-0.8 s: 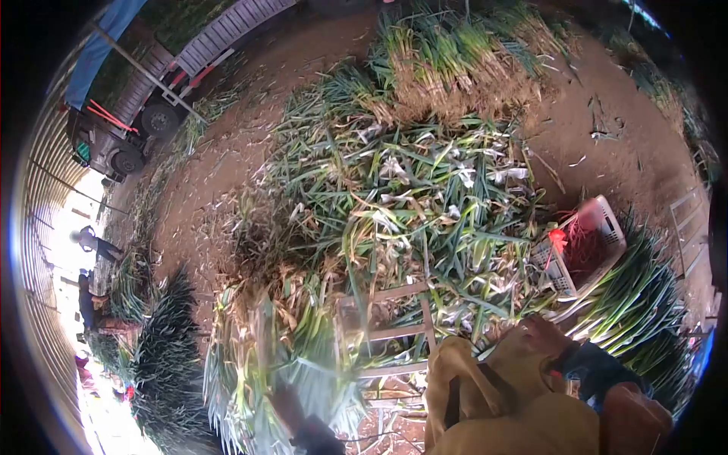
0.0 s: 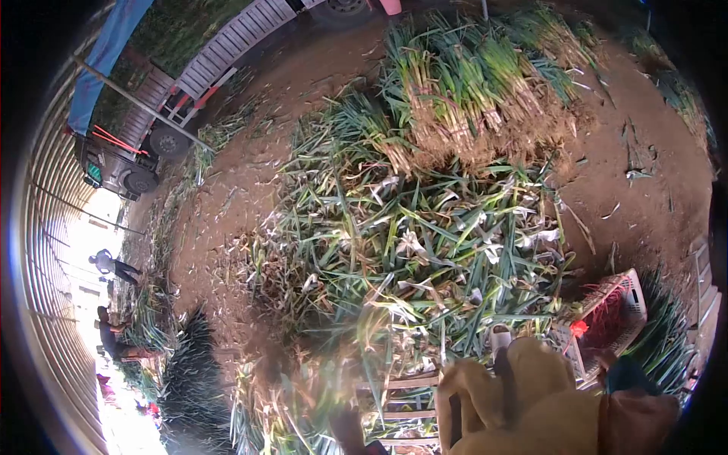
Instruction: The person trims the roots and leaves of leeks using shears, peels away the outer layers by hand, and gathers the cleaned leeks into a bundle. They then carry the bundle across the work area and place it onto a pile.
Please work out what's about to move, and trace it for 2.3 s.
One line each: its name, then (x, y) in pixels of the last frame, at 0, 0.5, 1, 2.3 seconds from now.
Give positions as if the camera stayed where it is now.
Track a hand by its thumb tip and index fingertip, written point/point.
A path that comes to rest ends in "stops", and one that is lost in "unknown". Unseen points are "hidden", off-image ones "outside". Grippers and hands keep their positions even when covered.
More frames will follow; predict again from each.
left hand: (325, 413)/(335, 406) (291, 349)/(300, 342) (232, 220)/(238, 221) (284, 95)/(286, 99)
right hand: (580, 362)/(580, 363) (474, 224)/(476, 228) (374, 177)/(386, 174) (325, 188)/(335, 192)

